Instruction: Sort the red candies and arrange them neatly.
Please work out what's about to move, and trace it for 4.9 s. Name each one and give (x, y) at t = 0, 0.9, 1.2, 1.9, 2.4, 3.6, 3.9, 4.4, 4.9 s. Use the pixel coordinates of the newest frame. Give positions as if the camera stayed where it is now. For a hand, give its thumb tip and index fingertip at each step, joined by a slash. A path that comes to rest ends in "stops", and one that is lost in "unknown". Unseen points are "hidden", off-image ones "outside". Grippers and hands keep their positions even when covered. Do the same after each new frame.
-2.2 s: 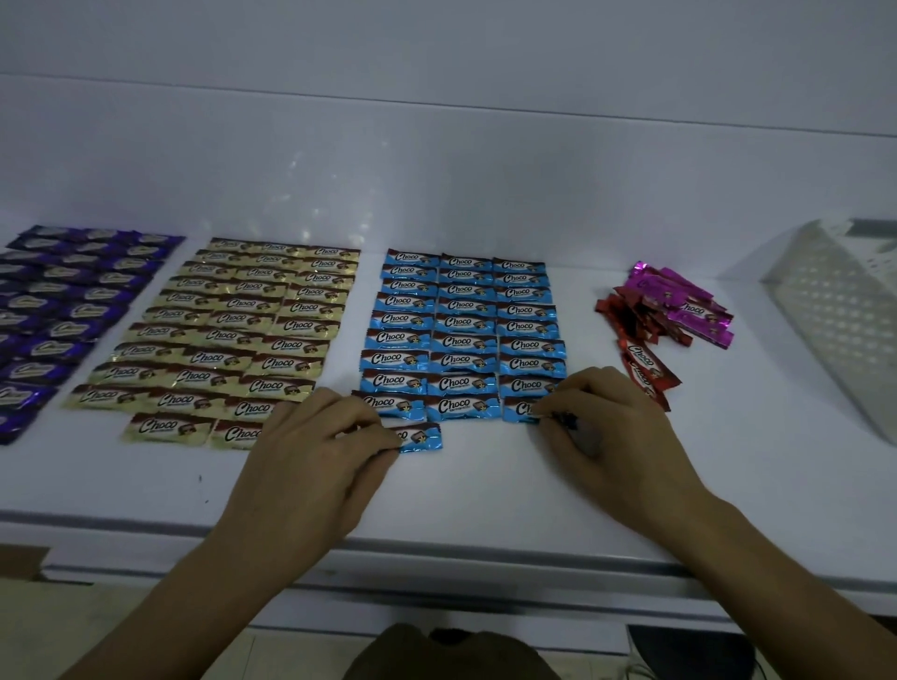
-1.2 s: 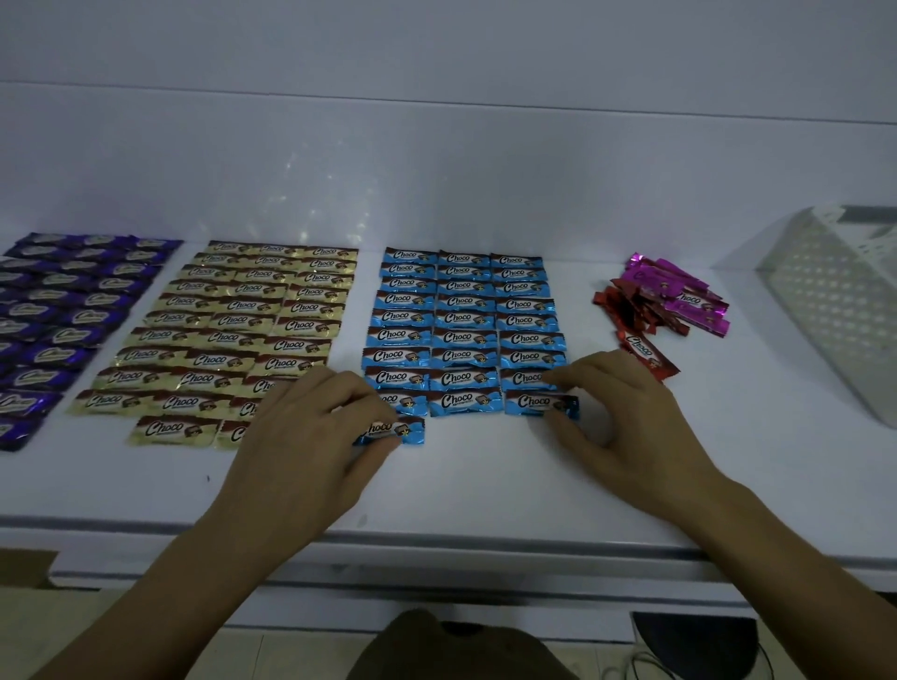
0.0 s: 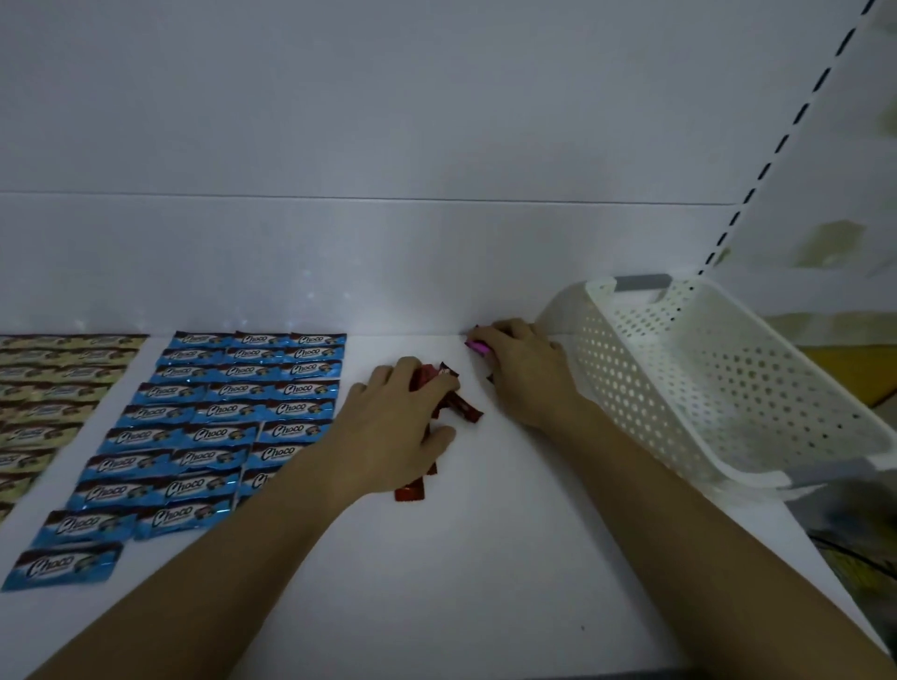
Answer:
red Choco candy: hidden (431, 420) (443, 433) (393, 359) (397, 346) stops
red Choco candy: (460, 407) (471, 431) (485, 442) (476, 373) (461, 377) (410, 361) (408, 358) (419, 368) (423, 376)
left hand: (452, 424)/(456, 375) (398, 412)/(425, 375) (434, 424)/(466, 413) (390, 357)/(389, 346) (389, 343)/(396, 340) (341, 371)/(345, 333) (339, 382)/(345, 348) (341, 402)/(351, 362) (340, 397)/(351, 362)
right hand: (491, 361)/(473, 331) (456, 443)/(445, 426) (467, 455)/(477, 435) (470, 381)/(475, 362) (474, 369)/(461, 351) (422, 357)/(429, 347) (432, 363)/(421, 362) (437, 363)/(423, 366) (440, 374)/(422, 368)

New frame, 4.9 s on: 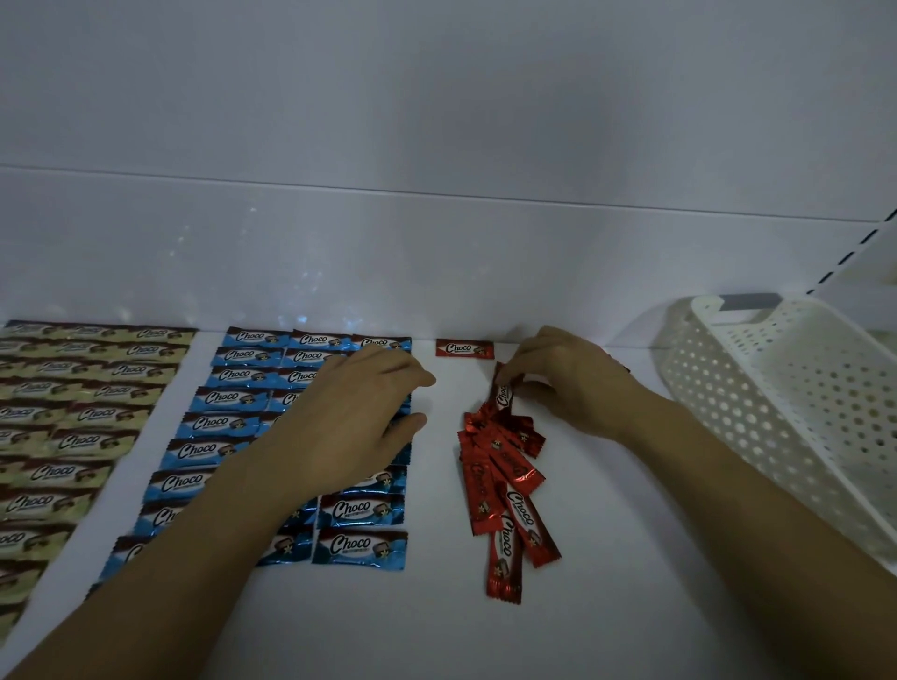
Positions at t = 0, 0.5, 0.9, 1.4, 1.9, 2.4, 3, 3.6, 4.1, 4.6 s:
red Choco candy: (502, 393) (470, 368) stops
red Choco candy: hidden hidden hidden (533, 435) (539, 430) (533, 395) (516, 391) (492, 395) (471, 385) hidden
red Choco candy: hidden hidden hidden (512, 462) (507, 460) (497, 462) (476, 466) (427, 386) (417, 374) (443, 390)
left hand: (421, 416)/(431, 376) (418, 419)/(427, 383) (436, 426)/(451, 395) (505, 466)/(531, 431) (490, 458)/(508, 437) (495, 460)/(490, 459) (490, 494)/(463, 470) (412, 391)/(415, 365) (396, 372)/(404, 360) (420, 389)/(431, 377)
right hand: (518, 390)/(499, 382) (475, 372)/(472, 367) (489, 370)/(477, 363) (540, 432)/(530, 427) (514, 444)/(514, 423) (535, 406)/(555, 404) (507, 417)/(526, 397) (507, 402)/(505, 395) (494, 396)/(482, 386) (473, 398)/(479, 367)

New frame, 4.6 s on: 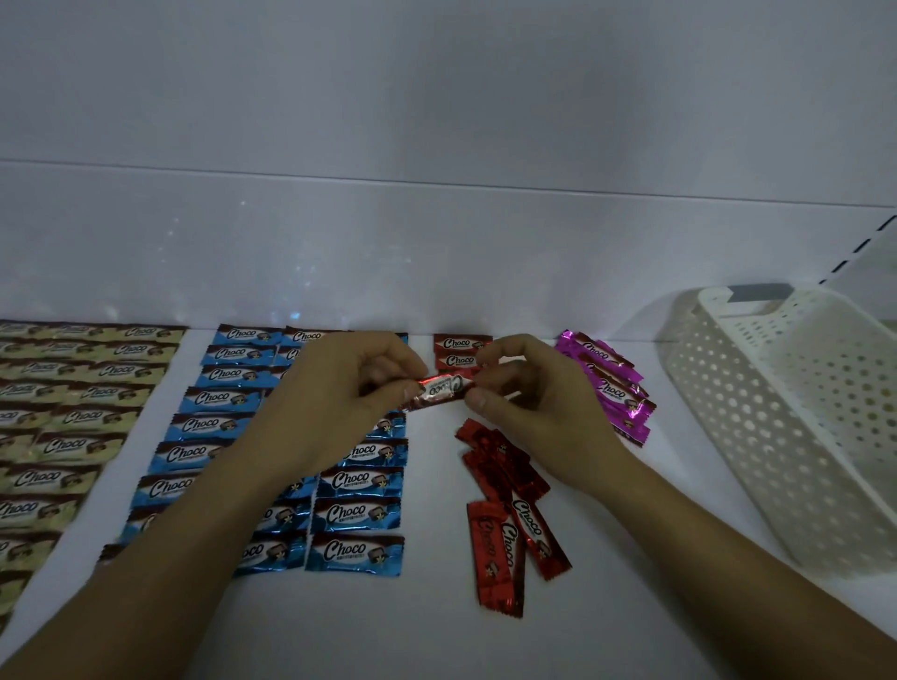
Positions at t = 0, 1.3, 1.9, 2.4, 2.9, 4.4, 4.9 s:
red Choco candy: (440, 388) (487, 407) (470, 400) stops
red Choco candy: hidden hidden (437, 419) (425, 408) (423, 403) (483, 438) (473, 428)
red Choco candy: hidden (494, 446) (494, 446) (494, 446) (494, 446) (420, 421) (415, 396)
right hand: (471, 397)/(477, 364) (498, 413)/(499, 401) (489, 413)/(481, 402) (495, 401)/(498, 388) (517, 403)/(505, 402) (505, 442)/(504, 432) (494, 441)/(485, 429)

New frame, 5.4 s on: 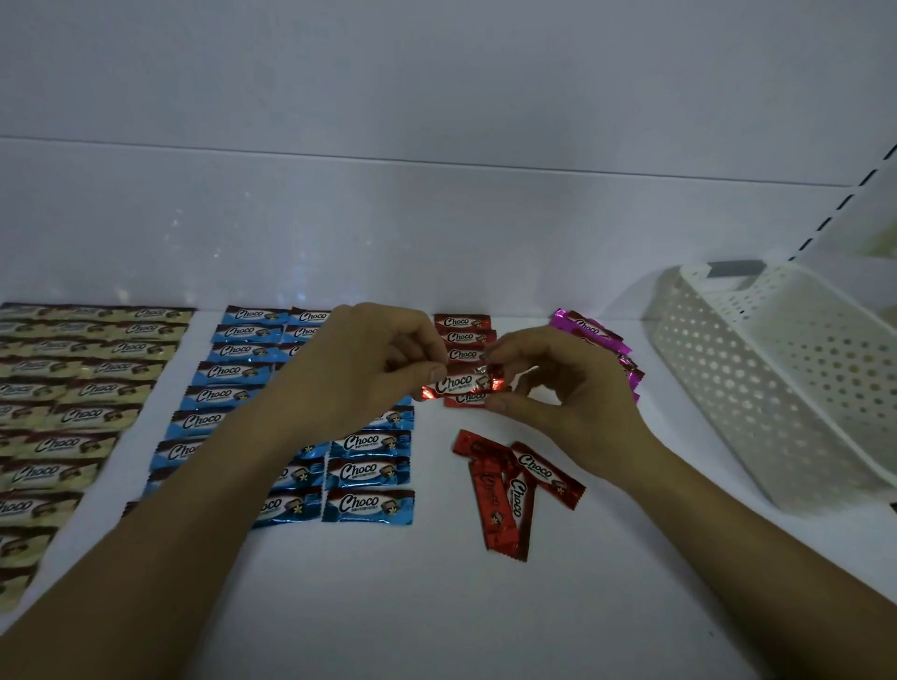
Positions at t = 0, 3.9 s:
red Choco candy: (460, 381) (484, 436)
red Choco candy: (484, 449) (485, 417)
left hand: (444, 372)/(447, 362) (460, 400)/(464, 414)
right hand: (492, 399)/(493, 357) (514, 444)/(523, 410)

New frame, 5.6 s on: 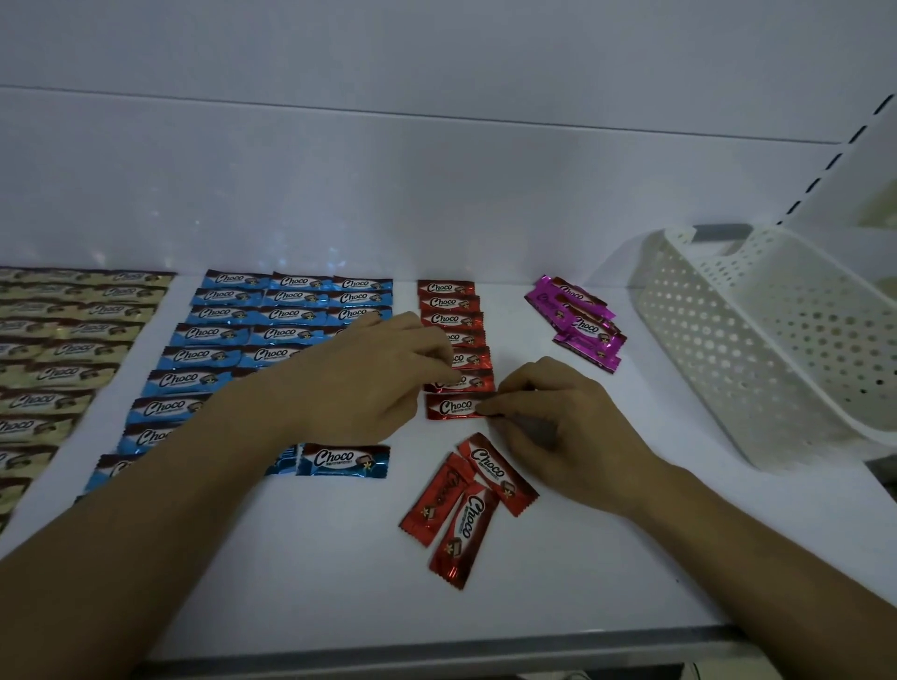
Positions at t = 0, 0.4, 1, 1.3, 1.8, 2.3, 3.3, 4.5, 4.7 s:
red Choco candy: (498, 472) (492, 471) (482, 449) (470, 436) (463, 434) stops
red Choco candy: (437, 498) (437, 498) (455, 496) (463, 496) (434, 522) (479, 504) (504, 502) (463, 464) (463, 464)
red Choco candy: (464, 534) (464, 534) (449, 507) (435, 504) (396, 511) (404, 531) (388, 497) (424, 506) (441, 506)
right hand: (495, 426)/(479, 408) (506, 488)/(499, 458) (505, 468)/(489, 452) (499, 458)/(482, 436) (473, 497)/(458, 470) (492, 519)/(474, 487) (508, 494)/(490, 490) (461, 519)/(460, 465) (465, 514)/(462, 486)

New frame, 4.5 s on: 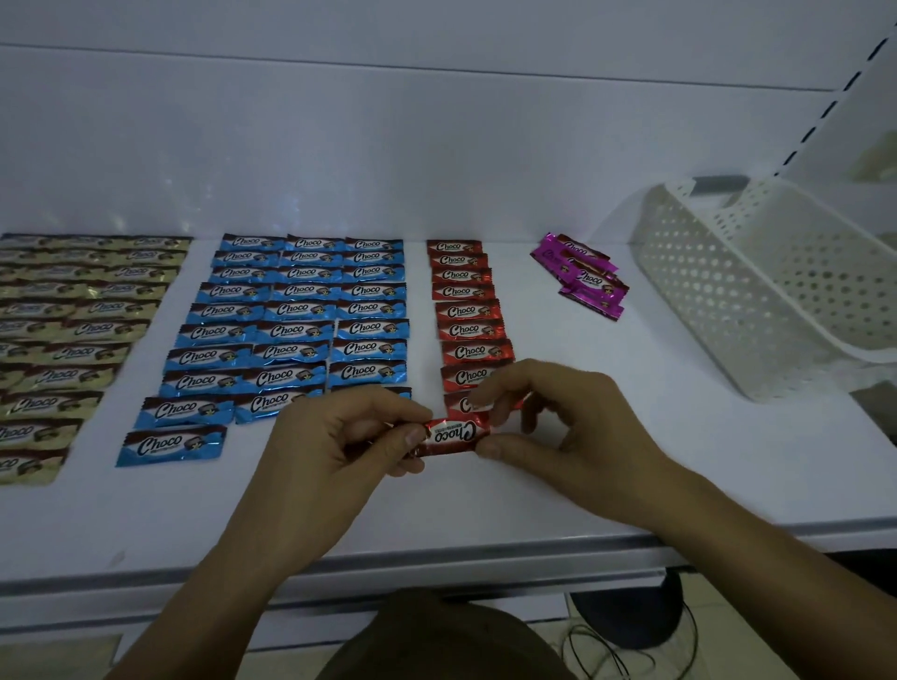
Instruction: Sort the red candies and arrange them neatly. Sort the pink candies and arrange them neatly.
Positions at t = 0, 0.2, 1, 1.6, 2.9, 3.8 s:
bunch of pink candies: (580, 275) (580, 275) (580, 275) (580, 275) (580, 275) (591, 338)
red Choco candy: (447, 433) (462, 433) (501, 439) (492, 431) stops
left hand: (411, 438)/(429, 417) (428, 439)/(432, 415) (453, 508)/(462, 479) (453, 504)/(465, 474) (561, 297)/(572, 251) (587, 334)/(604, 311)
right hand: (483, 439)/(480, 395) (486, 438)/(483, 412) (520, 448)/(506, 434) (518, 447)/(499, 423) (610, 359)/(605, 331) (641, 339)/(639, 321)

